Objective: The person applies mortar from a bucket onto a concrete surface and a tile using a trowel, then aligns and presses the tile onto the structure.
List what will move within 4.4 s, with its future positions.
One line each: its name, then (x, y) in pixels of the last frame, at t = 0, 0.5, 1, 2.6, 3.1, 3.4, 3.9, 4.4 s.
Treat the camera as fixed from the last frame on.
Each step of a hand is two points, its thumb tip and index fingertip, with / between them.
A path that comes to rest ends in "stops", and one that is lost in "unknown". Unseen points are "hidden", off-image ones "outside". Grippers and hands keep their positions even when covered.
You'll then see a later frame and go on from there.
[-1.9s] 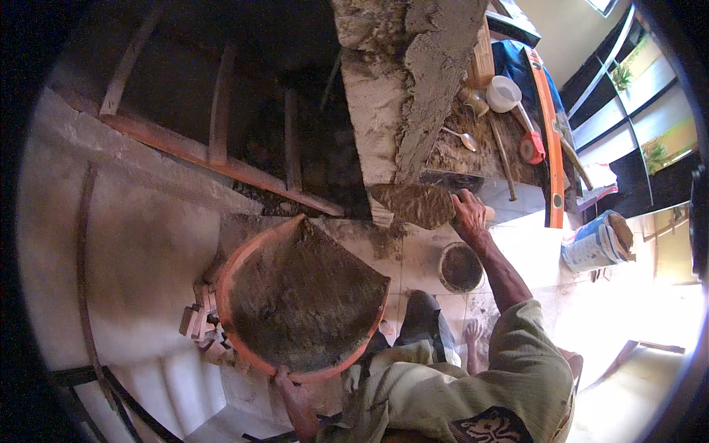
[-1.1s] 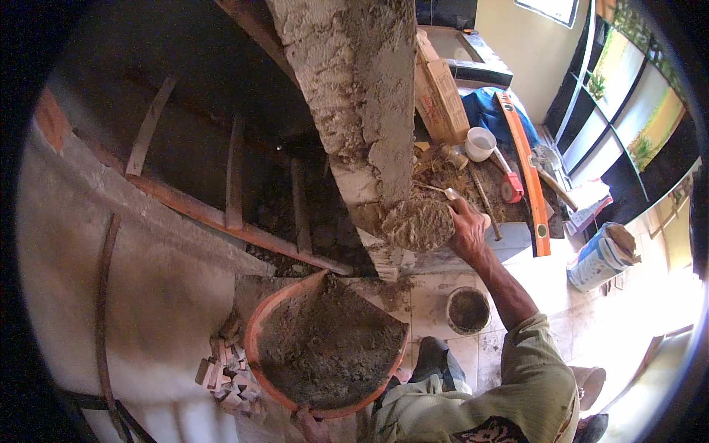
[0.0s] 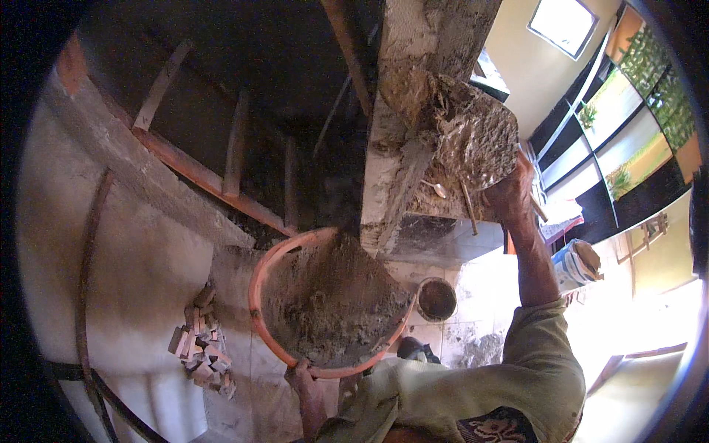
pointed masonry trowel: (471, 138) (352, 315) (402, 266) (440, 159) (481, 165) (445, 222) (405, 221) (422, 188)
broken orange mortar basin: (329, 303) (322, 297) (316, 300) (301, 320) (306, 316) (309, 314) (294, 308) (276, 296)
left hand: (303, 358)/(302, 362) (297, 356)/(293, 356) (285, 356)/(282, 354) (309, 378)/(299, 379) (285, 368)/(279, 374) (277, 379)/(274, 387) (254, 374)/(257, 383) (247, 351)/(251, 359)
right hand: (475, 165)/(483, 143) (363, 349)/(369, 349) (422, 293)/(424, 283) (492, 142)/(490, 132) (520, 149)/(528, 143) (443, 246)/(444, 235) (390, 255)/(381, 249) (388, 227)/(389, 243)

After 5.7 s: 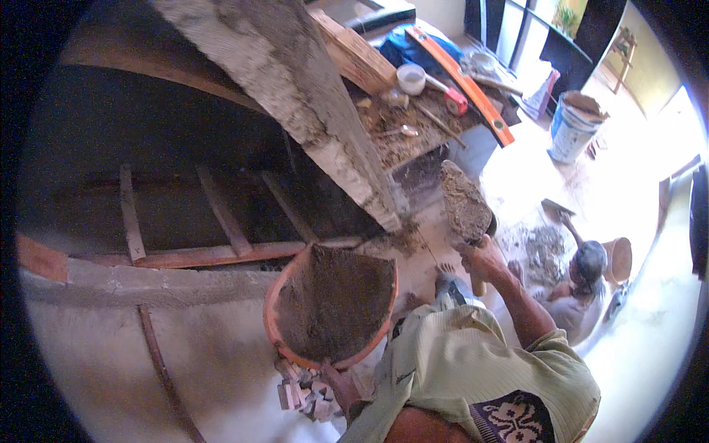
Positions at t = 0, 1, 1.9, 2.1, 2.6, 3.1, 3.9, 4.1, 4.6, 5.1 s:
pointed masonry trowel: (468, 210) (417, 258) (472, 290) (479, 302) (477, 283) (463, 267) (386, 222) (378, 215) (376, 203) (379, 198)
broken orange mortar basin: (330, 307) (320, 294) (389, 295) (401, 283) (419, 275) (426, 271) stops
left hand: (330, 361)/(332, 358) (280, 347)/(281, 352) (342, 330)/(340, 328) (359, 310)/(358, 309) (380, 287)/(378, 286) (394, 272)/(393, 271) (351, 189)/(348, 174) (351, 189)/(345, 176) (354, 190)/(345, 173) (362, 201)/(350, 179)
right hand: (456, 245)/(461, 248) (409, 277)/(414, 275) (461, 305)/(465, 303) (467, 315)/(471, 315) (461, 295)/(463, 298) (450, 283)/(454, 282) (367, 233)/(368, 231) (360, 225)/(361, 222) (360, 213)/(361, 210) (357, 212)/(356, 210)

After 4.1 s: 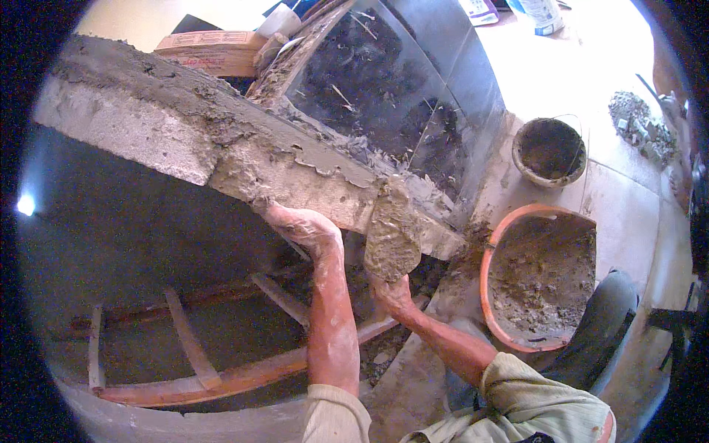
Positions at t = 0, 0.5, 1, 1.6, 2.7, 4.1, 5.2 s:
pointed masonry trowel: (392, 238) (360, 216) (346, 198) (347, 196) (274, 168) (561, 197) (437, 204)
left hand: (265, 206)/(263, 197) (268, 202)/(255, 191) (273, 204)/(251, 188) (274, 201)/(244, 180) (266, 199)/(250, 182) (286, 204)/(261, 179) (290, 205)/(260, 173)
right hand: (371, 273)/(373, 268) (345, 251)/(343, 243) (324, 248)/(325, 247) (314, 243)/(320, 246) (270, 229)/(270, 221) (565, 267)/(565, 250) (469, 278)/(479, 251)

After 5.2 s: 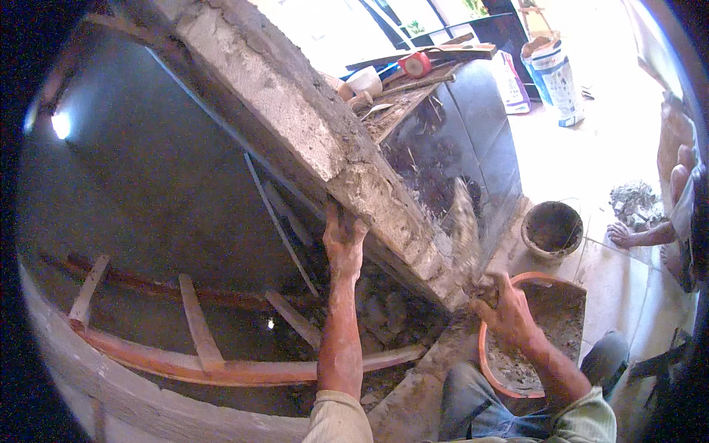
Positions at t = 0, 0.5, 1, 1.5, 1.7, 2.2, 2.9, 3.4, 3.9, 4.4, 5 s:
pointed masonry trowel: (466, 244) (375, 152) (386, 183) (422, 228) (430, 215) (431, 232) (433, 217) (450, 266) (443, 257) (437, 279) (462, 286)
left hand: (373, 215)/(344, 189) (371, 215)/(344, 190) (371, 213)/(344, 195) (376, 213)/(342, 191) (369, 215)/(343, 196) (371, 214)/(356, 198) (372, 213)/(360, 201) (372, 213)/(346, 194) (366, 213)/(343, 198) (357, 214)/(328, 201) (384, 223)/(329, 212)
right hand: (482, 302)/(492, 283) (420, 196)/(433, 189) (433, 227)/(441, 220) (453, 265)/(462, 255) (458, 257)/(465, 245) (455, 267)/(461, 254) (460, 255)/(464, 243) (469, 296)/(474, 287) (462, 296)/(470, 285) (453, 314)/(460, 301) (476, 322)/(484, 316)

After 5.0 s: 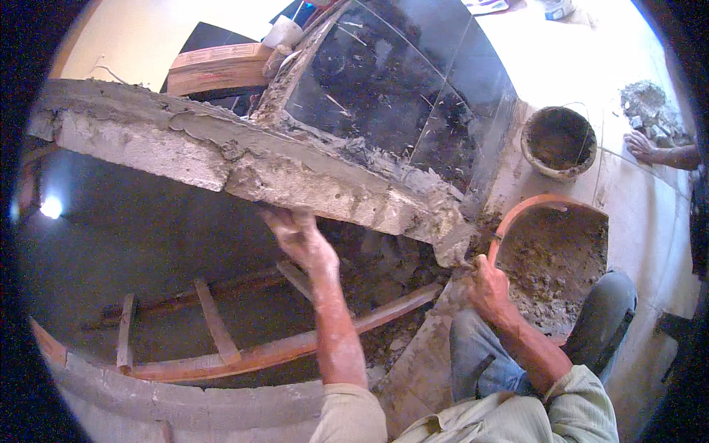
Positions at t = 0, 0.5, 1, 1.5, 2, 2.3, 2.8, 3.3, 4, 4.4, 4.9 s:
pointed masonry trowel: (449, 235) (477, 227) (482, 223) (541, 202) (514, 214) (481, 213) (473, 224) (460, 223) (486, 215) (490, 212) (484, 202)
left hand: (313, 204)/(269, 202) (341, 183)/(274, 210) (348, 179)/(276, 212) (351, 188)/(301, 197) (342, 198)/(323, 202) (333, 206)/(322, 208) (324, 212)/(308, 219) (324, 219)/(305, 222) (334, 212)/(318, 220) (335, 218)/(325, 220) (278, 220)/(256, 221)
right hand: (471, 274)/(479, 267) (499, 272)/(506, 265) (503, 265)/(511, 260) (565, 249)/(574, 234) (558, 243)/(564, 229) (516, 234)/(517, 225) (505, 233)/(504, 226) (498, 230)/(498, 224) (518, 232)/(522, 227) (523, 229)/(523, 224) (519, 222)/(519, 215)

